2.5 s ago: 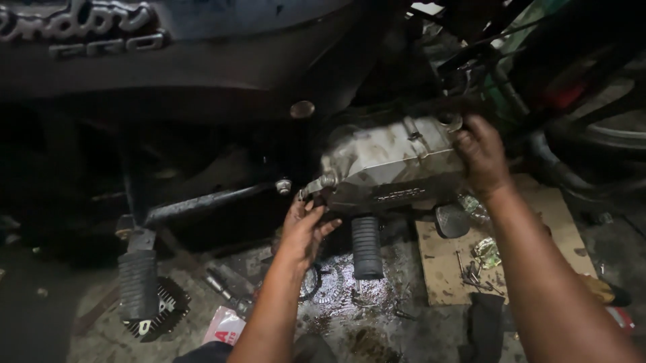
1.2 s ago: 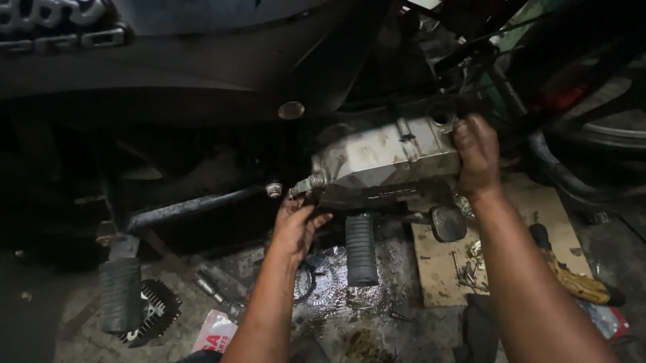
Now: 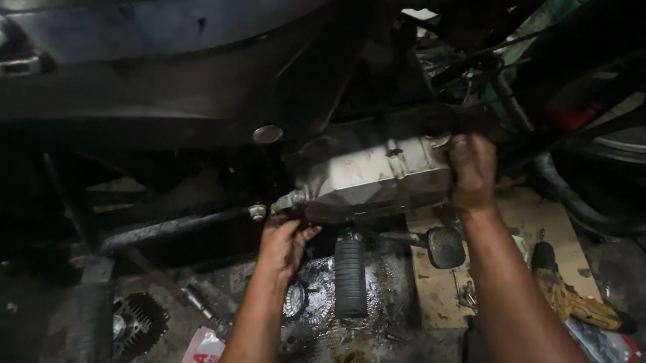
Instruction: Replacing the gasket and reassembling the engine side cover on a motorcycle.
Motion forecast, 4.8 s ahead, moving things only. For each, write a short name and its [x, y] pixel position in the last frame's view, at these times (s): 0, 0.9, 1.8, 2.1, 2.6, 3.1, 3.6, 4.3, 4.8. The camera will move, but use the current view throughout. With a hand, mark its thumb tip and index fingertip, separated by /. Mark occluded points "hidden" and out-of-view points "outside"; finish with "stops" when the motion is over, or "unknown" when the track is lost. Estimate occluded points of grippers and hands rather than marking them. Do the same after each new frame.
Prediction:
silver engine side cover: [376, 176] [374, 174] [363, 169] [385, 164] [387, 164] [370, 161] [400, 177] [365, 187] [369, 186]
left hand: [300, 216]/[303, 203] [293, 208]/[296, 195] [272, 191]/[283, 194] [295, 195]/[305, 204] [286, 156]/[276, 195] [281, 151]/[276, 172] [251, 213]/[269, 219] [280, 220]/[295, 217] [281, 219]/[294, 219]
right hand: [459, 143]/[453, 157] [455, 134]/[452, 159] [436, 148]/[442, 148] [458, 149]/[449, 150] [486, 161]/[478, 153] [469, 151]/[460, 139] [473, 148]/[466, 145] [447, 151]/[437, 155] [450, 155]/[443, 162]

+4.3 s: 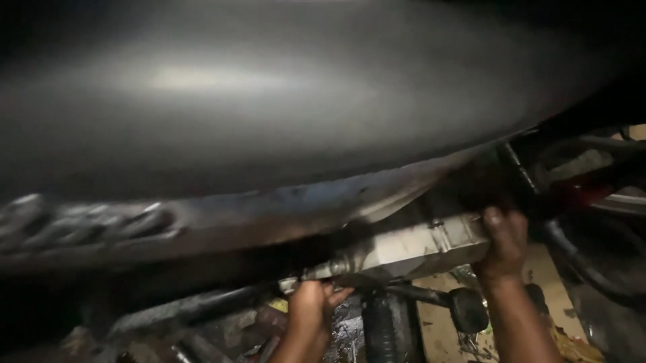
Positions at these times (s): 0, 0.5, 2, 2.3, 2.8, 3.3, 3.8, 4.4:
silver engine side cover: [412, 250] [418, 243] [450, 234] [437, 254] [431, 249] [421, 250] [454, 293] [421, 283]
right hand: [492, 217]/[479, 215] [493, 219]/[483, 220] [506, 204]/[500, 193] [502, 214]/[499, 193] [521, 215]/[505, 232] [511, 225]/[507, 216] [556, 260]/[535, 257] [503, 229]/[515, 204]

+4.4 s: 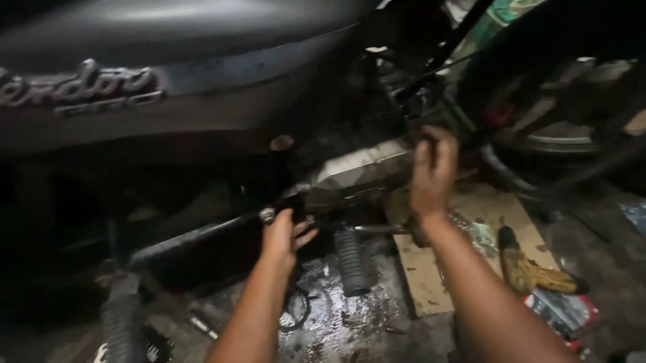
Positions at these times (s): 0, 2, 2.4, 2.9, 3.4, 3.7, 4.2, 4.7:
bunch of long steel bolts: hidden [425, 289] [391, 340] [392, 358] [403, 353] [398, 354] [385, 341] [386, 338]
left hand: [289, 211]/[295, 205] outside [421, 320]/[422, 320] [414, 346]/[415, 340] [412, 320]/[421, 325] [413, 326]/[418, 328] [402, 318]/[407, 309] [387, 306]/[401, 305]
right hand: [416, 147]/[422, 131] [446, 314]/[445, 306] [448, 332]/[448, 320] [472, 340]/[462, 325] [445, 332]/[443, 321] [463, 302]/[459, 290] [440, 295]/[435, 286] [422, 316]/[417, 302]

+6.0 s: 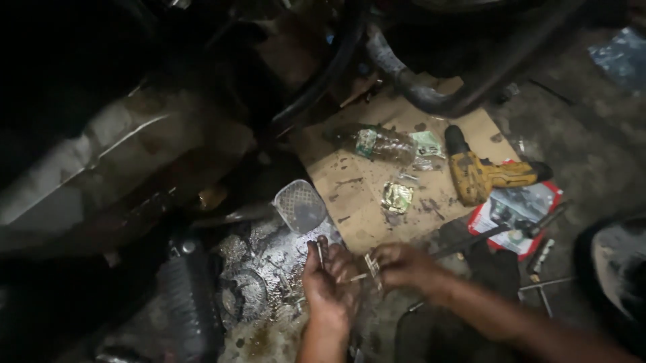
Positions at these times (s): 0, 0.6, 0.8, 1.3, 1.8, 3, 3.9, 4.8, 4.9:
bunch of long steel bolts: [338, 267] [373, 276] [369, 265] [346, 263] [271, 283] [285, 270] [292, 254] [274, 268] [274, 264]
long steel bolt: hidden hidden hidden [443, 189] [365, 8] hidden hidden hidden hidden
left hand: [308, 245]/[324, 251] [331, 272]/[354, 265] [319, 281]/[346, 274] [305, 270]/[331, 277] [222, 282]/[252, 290] [185, 274]/[245, 274] [196, 261]/[250, 218] [242, 253]/[277, 253] [249, 249]/[283, 250]
right hand: [379, 281]/[366, 264] [401, 309]/[393, 286] outside/[365, 331] [429, 207]/[432, 180] [387, 13]/[396, 0] [225, 250]/[208, 223] [258, 345]/[273, 310] [380, 102]/[391, 89] [375, 102]/[385, 89]

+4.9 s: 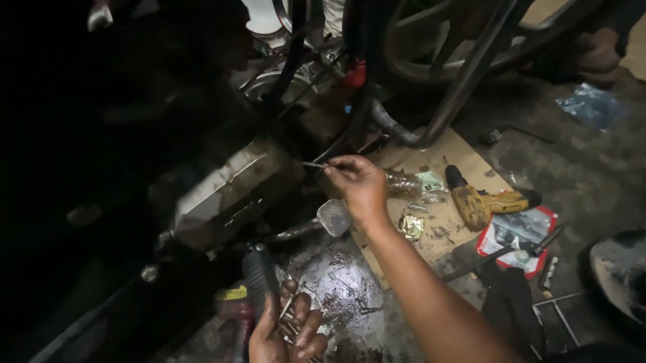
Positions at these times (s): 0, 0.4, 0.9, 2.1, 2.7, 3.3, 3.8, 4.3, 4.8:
bunch of long steel bolts: [290, 316] [284, 324] [279, 333] [256, 315] [243, 305] [264, 313] [261, 313] [260, 313] [246, 310]
long steel bolt: [315, 165] [288, 189] [278, 182] hidden hidden hidden hidden hidden hidden
long steel bolt: hidden hidden hidden hidden hidden [245, 156] [230, 158] [226, 165] hidden
left hand: [268, 296]/[292, 290] [260, 305]/[284, 297] [253, 310]/[279, 302] [212, 303]/[242, 267] [220, 299]/[244, 266] [233, 292]/[246, 280] [232, 292]/[244, 281] [230, 293]/[240, 282] [209, 294]/[227, 263]
right hand: [329, 172]/[333, 162] [297, 203]/[301, 198] [287, 190]/[286, 181] [265, 349]/[263, 320] [258, 334]/[253, 313] [251, 156]/[248, 148] [243, 155]/[243, 144] [234, 178]/[251, 159] [227, 265]/[225, 252]

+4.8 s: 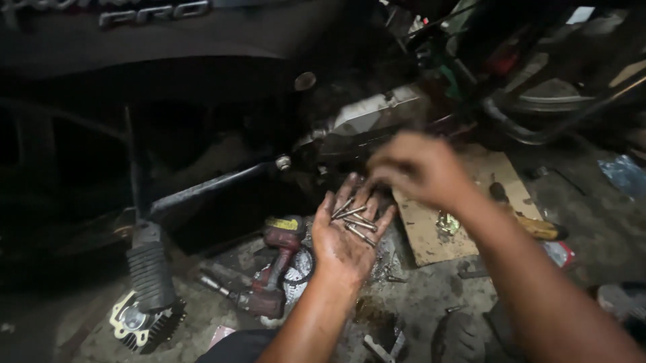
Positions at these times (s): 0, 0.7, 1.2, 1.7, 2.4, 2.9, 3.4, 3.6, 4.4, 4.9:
bunch of long steel bolts: [354, 220] [358, 223] [356, 221] [354, 221] [348, 221] [343, 219] [335, 226] [332, 225] [315, 190] hidden
long steel bolt: hidden [375, 116] [352, 101] [341, 103] [351, 95] [343, 106] hidden hidden hidden hidden
long steel bolt: hidden hidden hidden hidden hidden hidden [332, 196] [337, 187] [319, 156] hidden
left hand: [330, 193]/[356, 175] [336, 189]/[360, 176] [333, 188]/[356, 174] [330, 187]/[353, 172] [327, 189]/[349, 174] [319, 188]/[344, 170] [319, 183]/[341, 190] [327, 179]/[336, 187] [315, 160]/[318, 168] [316, 149]/[312, 154]
right hand: [374, 171]/[373, 161] [374, 135]/[375, 118] [358, 109]/[360, 95] [341, 110]/[349, 98] [356, 101]/[364, 83] [345, 116]/[355, 103] [343, 216]/[336, 195] [343, 199]/[342, 181] [350, 184]/[348, 165] [357, 191]/[354, 170]

